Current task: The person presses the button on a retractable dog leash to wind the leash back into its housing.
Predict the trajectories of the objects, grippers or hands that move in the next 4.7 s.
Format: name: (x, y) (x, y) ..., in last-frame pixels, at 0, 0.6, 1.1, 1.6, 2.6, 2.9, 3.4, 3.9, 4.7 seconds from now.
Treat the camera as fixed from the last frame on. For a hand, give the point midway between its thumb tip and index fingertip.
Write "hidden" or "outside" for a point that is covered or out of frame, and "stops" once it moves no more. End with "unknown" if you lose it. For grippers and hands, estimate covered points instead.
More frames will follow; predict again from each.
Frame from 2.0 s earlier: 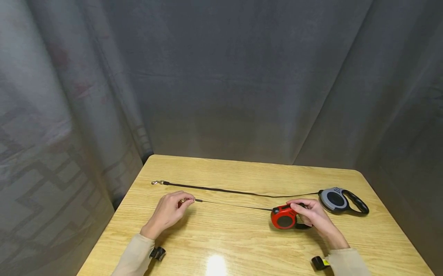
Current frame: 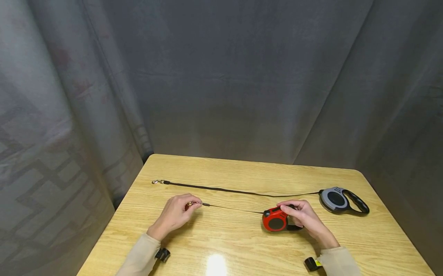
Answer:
red retractable dog leash: (277, 220) (275, 220) (273, 221) (271, 222) (268, 223) (268, 224) (268, 225) (267, 223) (265, 221)
left hand: (203, 208) (206, 209) (206, 208) (207, 207) (210, 205) (210, 204) (214, 206) (216, 205) (220, 207)
right hand: (284, 209) (281, 208) (279, 209) (276, 210) (273, 212) (273, 212) (273, 213) (272, 212) (269, 210)

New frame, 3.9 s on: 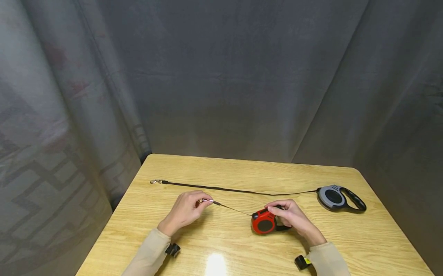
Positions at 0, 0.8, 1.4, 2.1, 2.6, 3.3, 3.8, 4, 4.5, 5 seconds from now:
red retractable dog leash: (266, 222) (263, 220) (260, 220) (257, 220) (256, 220) (254, 220) (254, 221) (254, 221) (254, 216) (251, 213)
left hand: (215, 204) (218, 206) (221, 208) (223, 210) (226, 211) (233, 216) (234, 218) (234, 219) (235, 219) (240, 209)
right hand: (271, 210) (267, 209) (265, 209) (262, 209) (260, 209) (258, 209) (257, 210) (257, 210) (258, 205) (257, 201)

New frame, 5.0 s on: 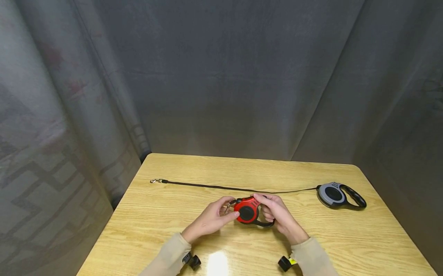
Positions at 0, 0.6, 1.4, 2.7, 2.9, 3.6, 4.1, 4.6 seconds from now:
red retractable dog leash: (251, 211) (245, 209) (241, 206) (241, 211) stops
left hand: (239, 208) (240, 207) (234, 203) (234, 208) (234, 208) (223, 207) (214, 206) (208, 206)
right hand: (256, 199) (253, 200) (256, 204) (255, 208) (255, 208) (276, 203) (292, 205) (303, 205)

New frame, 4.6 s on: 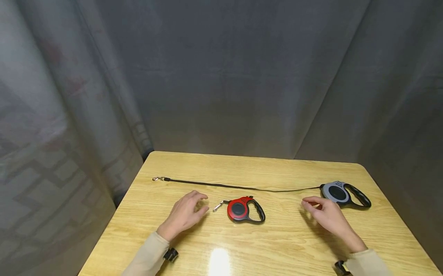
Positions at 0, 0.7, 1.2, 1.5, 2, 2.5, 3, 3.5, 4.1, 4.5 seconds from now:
left hand: (209, 205) (201, 204) (193, 201) (189, 199) (181, 195) (172, 189) (165, 184) stops
right hand: (306, 204) (317, 203) (326, 200) (331, 198) (341, 194) (347, 192) (348, 193) (352, 188) (359, 185) (357, 188)

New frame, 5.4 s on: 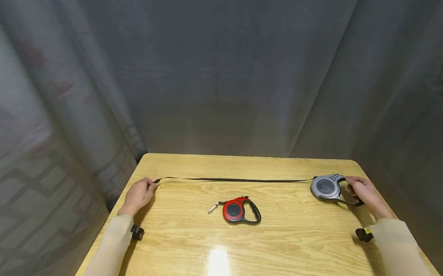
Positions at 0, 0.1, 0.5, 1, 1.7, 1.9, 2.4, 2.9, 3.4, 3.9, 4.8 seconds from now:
gray retractable dog leash: (330, 188) (331, 187) (329, 193) (331, 197) (341, 199) (344, 199) (348, 199) (348, 199) (349, 199) (348, 201) (341, 202)
left hand: (153, 188) (152, 186) (153, 186) (145, 186) (139, 182) (141, 181) (141, 179) (138, 180) (137, 181) (136, 182) (134, 183)
right hand: (352, 183) (352, 180) (350, 188) (353, 197) (368, 195) (370, 194) (374, 192) (371, 197) (367, 190) (368, 190) (360, 190)

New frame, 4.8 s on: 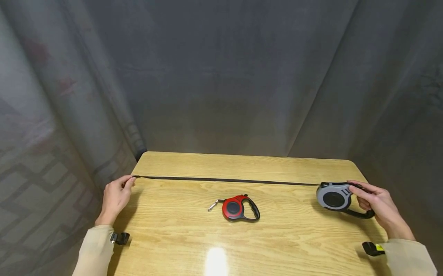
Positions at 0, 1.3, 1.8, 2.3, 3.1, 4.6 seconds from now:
gray retractable dog leash: (338, 197) (331, 195) (329, 195) (327, 195) (322, 195) (314, 195)
left hand: (134, 180) (140, 179) (141, 179) (142, 180) (143, 182) (151, 180)
right hand: (356, 187) (347, 185) (344, 185) (342, 185) (337, 185) (328, 184)

